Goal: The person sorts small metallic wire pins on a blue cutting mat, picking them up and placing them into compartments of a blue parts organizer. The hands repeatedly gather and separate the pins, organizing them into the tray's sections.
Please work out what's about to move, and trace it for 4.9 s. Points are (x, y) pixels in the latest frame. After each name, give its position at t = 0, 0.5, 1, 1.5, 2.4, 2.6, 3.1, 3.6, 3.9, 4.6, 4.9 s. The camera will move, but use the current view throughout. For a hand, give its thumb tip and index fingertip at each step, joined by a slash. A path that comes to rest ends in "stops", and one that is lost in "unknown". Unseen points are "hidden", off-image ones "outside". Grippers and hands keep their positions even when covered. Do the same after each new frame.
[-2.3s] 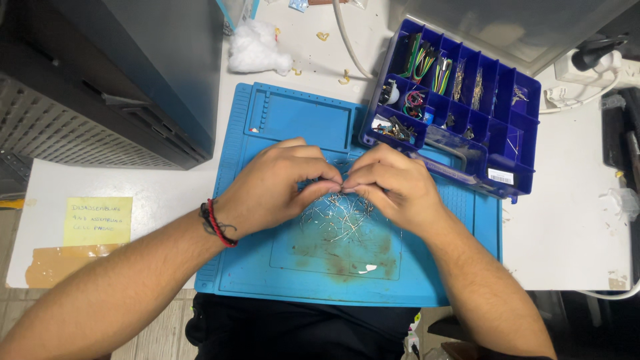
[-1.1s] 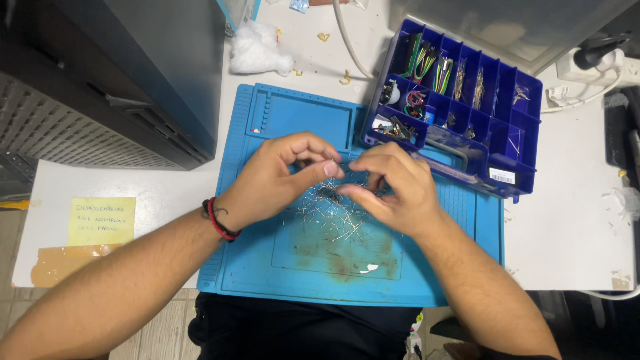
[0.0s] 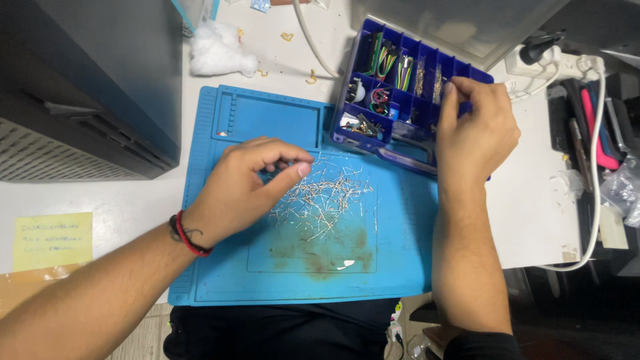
left hand: (303, 168)/(312, 161) (280, 171)/(301, 159) (286, 182)/(288, 179) (284, 174)/(284, 174) (312, 193)/(318, 171) (315, 194)/(312, 179) (308, 180)/(309, 176) (306, 174)/(312, 168) (308, 191)/(311, 187) (282, 178)/(276, 179) (284, 159)/(282, 159)
right hand: (455, 83)/(459, 83) (387, 121)/(388, 104) (318, 177)/(313, 173) (306, 184)/(305, 170) (314, 190)/(315, 186) (314, 189)/(316, 189) (329, 172)/(327, 169) (320, 172)/(321, 173) (317, 178)/(317, 175) (325, 177)/(323, 177) (311, 192)/(316, 185)

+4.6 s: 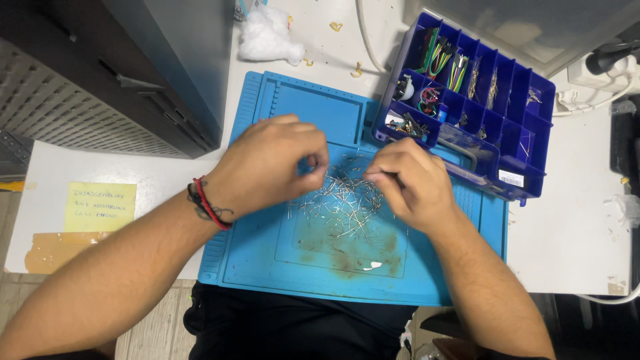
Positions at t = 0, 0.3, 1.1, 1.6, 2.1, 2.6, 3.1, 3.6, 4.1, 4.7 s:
thin metal wire pin: (362, 178) (358, 176) (348, 171) (348, 173) (348, 170) (348, 166) (356, 172) (352, 171) (353, 168) hidden
left hand: (320, 170)/(315, 170) (326, 151)/(324, 151) (336, 176)/(336, 172) (335, 176)/(340, 174) (337, 174)/(340, 171) (338, 172)/(336, 171) (346, 176)/(348, 171) (345, 171)/(346, 173) (341, 170)/(346, 168) (327, 152)/(337, 144)
right hand: (366, 173)/(363, 174) (348, 188)/(354, 181) (359, 174)/(358, 178) (358, 174)/(359, 169) (357, 171)/(360, 162) (359, 167)/(358, 167) (362, 170)/(359, 173) (358, 166)/(358, 167) (355, 166)/(357, 166) (344, 207)/(345, 187)

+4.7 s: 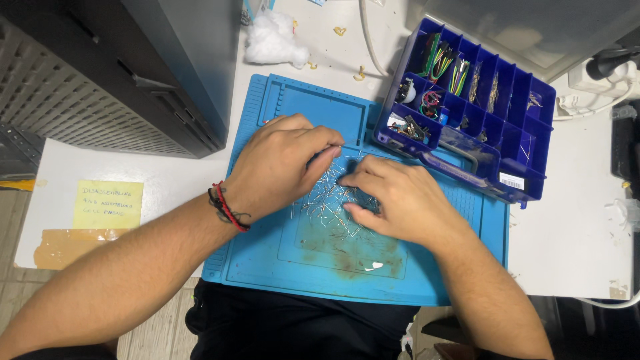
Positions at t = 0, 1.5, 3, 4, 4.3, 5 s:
thin metal wire pin: hidden (353, 178) (355, 166) (480, 107) (486, 93) hidden
left hand: (329, 152)/(338, 144) (349, 177)/(351, 180) (344, 170)/(351, 165) (343, 169)/(349, 157) (346, 172)/(343, 163) (329, 160)/(337, 155)
right hand: (346, 207)/(347, 187) (356, 174)/(358, 171) (355, 166)/(357, 164) (500, 102)/(501, 99) (493, 82)/(494, 87) (355, 173)/(356, 156)

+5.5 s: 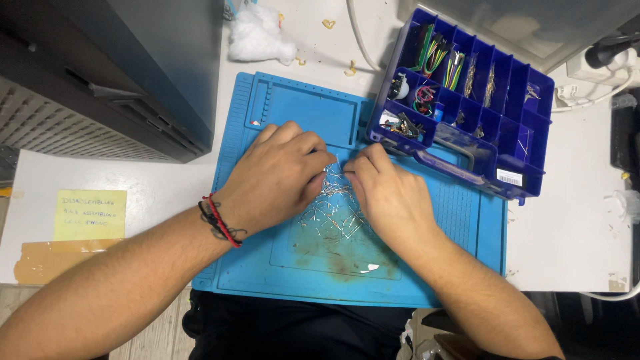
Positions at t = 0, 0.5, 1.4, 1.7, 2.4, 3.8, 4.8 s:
left hand: (321, 174)/(330, 165) (330, 180)/(340, 170) (323, 177)/(348, 147) (334, 180)/(348, 167) (340, 174)/(336, 171) (347, 180)/(344, 171) (341, 171)/(341, 171)
right hand: (348, 177)/(351, 169) (345, 183)/(348, 175) (357, 168)/(349, 169) (354, 172)/(352, 169) (350, 173)/(351, 169) (356, 166)/(360, 166) (345, 174)/(353, 167)

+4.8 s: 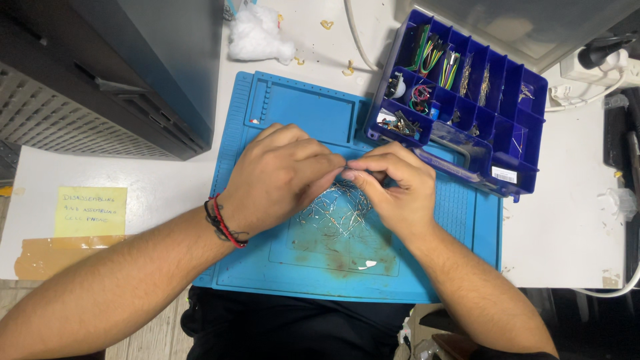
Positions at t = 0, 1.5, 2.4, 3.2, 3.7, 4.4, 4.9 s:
thin metal wire pin: hidden (403, 220) (403, 220) (403, 220) (403, 220) (405, 216) (356, 185)
left hand: (339, 168)/(340, 168) (332, 168)/(330, 160) (332, 204)/(334, 187) (317, 158)/(307, 161) (319, 165)/(312, 154) (345, 197)/(348, 175) (348, 189)/(360, 180)
right hand: (344, 172)/(351, 165) (529, 67)/(606, 6) (362, 220)/(363, 164) (398, 294)/(423, 238) (418, 253)/(430, 228) (410, 219)/(418, 215) (360, 187)/(360, 183)

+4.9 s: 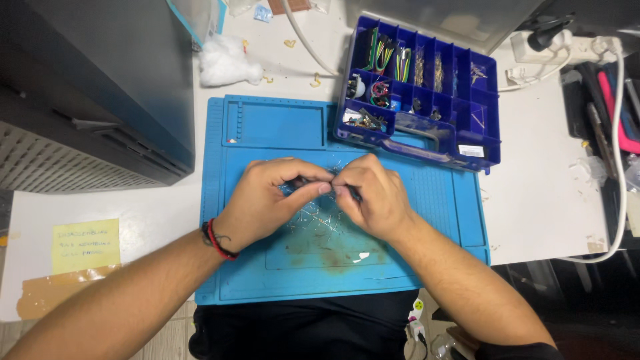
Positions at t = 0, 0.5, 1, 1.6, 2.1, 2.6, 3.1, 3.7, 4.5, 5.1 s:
thin metal wire pin: (332, 184) (331, 182) (335, 186) (332, 184) (443, 102) hidden hidden hidden hidden hidden
left hand: (324, 187)/(333, 177) (321, 183)/(333, 175) (327, 187)/(335, 184) (321, 183)/(334, 182) (304, 162)/(313, 159) (319, 188)/(319, 168) (318, 197)/(321, 187) (326, 204)/(323, 186) (325, 193)/(321, 183) (318, 193)/(314, 189)
right hand: (336, 185)/(336, 181) (339, 181)/(337, 177) (343, 186)/(340, 184) (337, 180)/(335, 178) (448, 102)/(457, 92) (458, 76)/(468, 65) (356, 195)/(338, 183) (340, 190)/(336, 188) (337, 188)/(331, 185) (334, 196)/(329, 193)

